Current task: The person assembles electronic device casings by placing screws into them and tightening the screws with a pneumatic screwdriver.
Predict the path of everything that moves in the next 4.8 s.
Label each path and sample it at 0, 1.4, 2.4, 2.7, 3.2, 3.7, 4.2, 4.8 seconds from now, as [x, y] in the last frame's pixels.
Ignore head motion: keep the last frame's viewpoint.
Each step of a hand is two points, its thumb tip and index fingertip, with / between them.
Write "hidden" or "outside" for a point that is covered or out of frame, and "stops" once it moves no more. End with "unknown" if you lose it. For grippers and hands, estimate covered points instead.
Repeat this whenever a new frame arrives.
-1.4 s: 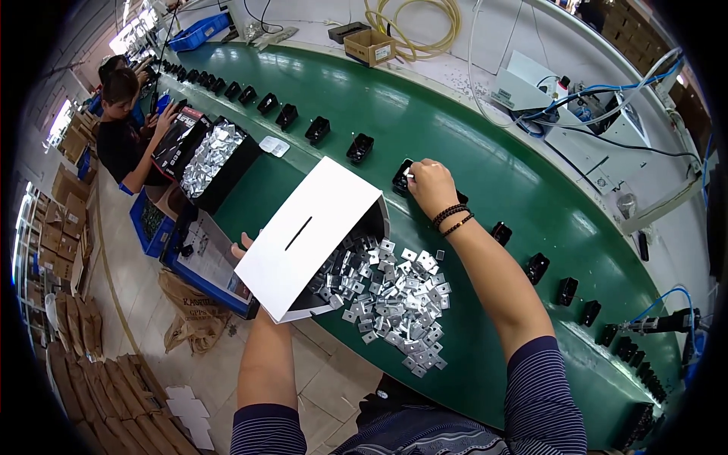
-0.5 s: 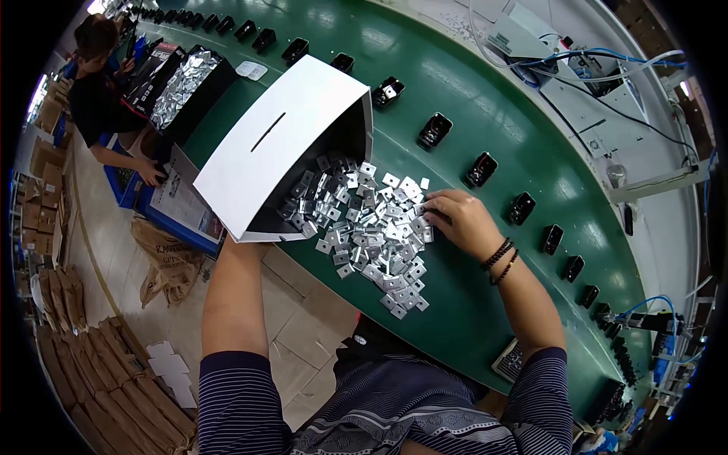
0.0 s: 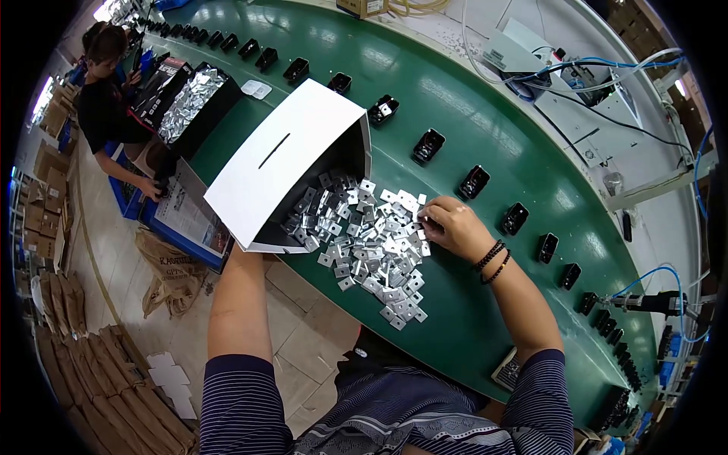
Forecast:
small silver metal bracket: [423, 217] [411, 130] stops
small silver metal bracket: hidden [405, 233] [466, 167] [462, 166] [454, 162] stops
small silver metal bracket: hidden hidden hidden hidden [408, 206] [508, 201] [497, 197] [498, 204]
left hand: [233, 192]/[247, 178] [242, 180]/[221, 183] [264, 184]/[228, 185] [261, 178]/[228, 174] [246, 183]/[222, 173] [218, 185]/[240, 169] [225, 184]/[255, 161] [251, 169]/[221, 171]
right hand: [429, 224]/[425, 216] [404, 232]/[404, 227] [469, 175]/[471, 175] [466, 174]/[468, 175] [424, 208]/[418, 203] [503, 210]/[507, 206] [496, 204]/[498, 203] [403, 220]/[402, 209]

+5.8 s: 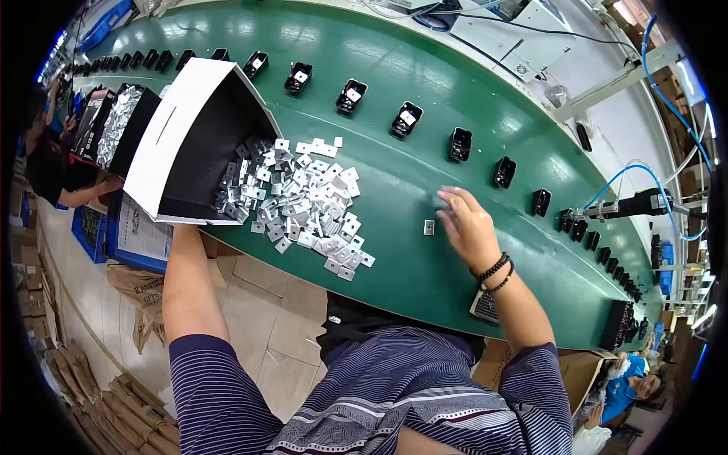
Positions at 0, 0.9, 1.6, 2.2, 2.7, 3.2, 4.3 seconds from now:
small silver metal bracket: [429, 227] [439, 218] [443, 136] [445, 133] [439, 130] [438, 127] [417, 119]
right hand: [437, 228]/[435, 216] [443, 229]/[442, 221] [457, 148]/[459, 142] [450, 141]/[452, 140] [452, 140]/[447, 137] [450, 140]/[441, 131] [340, 254]/[335, 246]

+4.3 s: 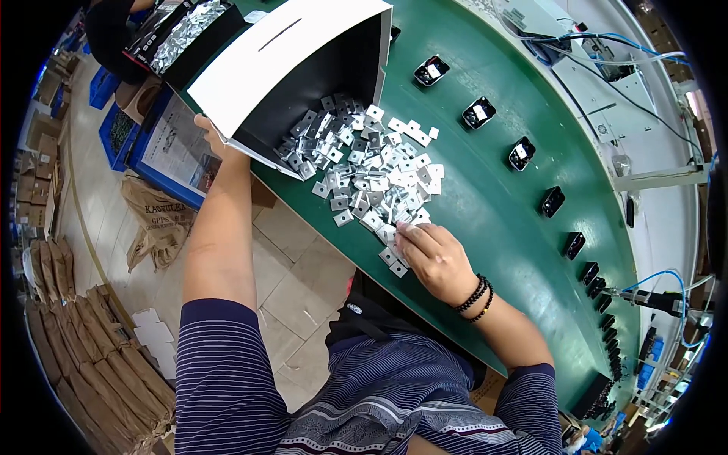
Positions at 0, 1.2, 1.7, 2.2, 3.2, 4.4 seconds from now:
small silver metal bracket: [402, 230] [548, 195] [547, 185] stops
small silver metal bracket: hidden hidden hidden [497, 249] [570, 230] [570, 225]
small silver metal bracket: hidden [422, 262] [422, 262] [422, 262] [422, 262] [435, 274]
right hand: [402, 246]/[400, 237] [548, 204]/[549, 201] [452, 256]/[451, 246] [491, 267]/[495, 257] [568, 238]/[568, 235] [443, 283]/[445, 273]

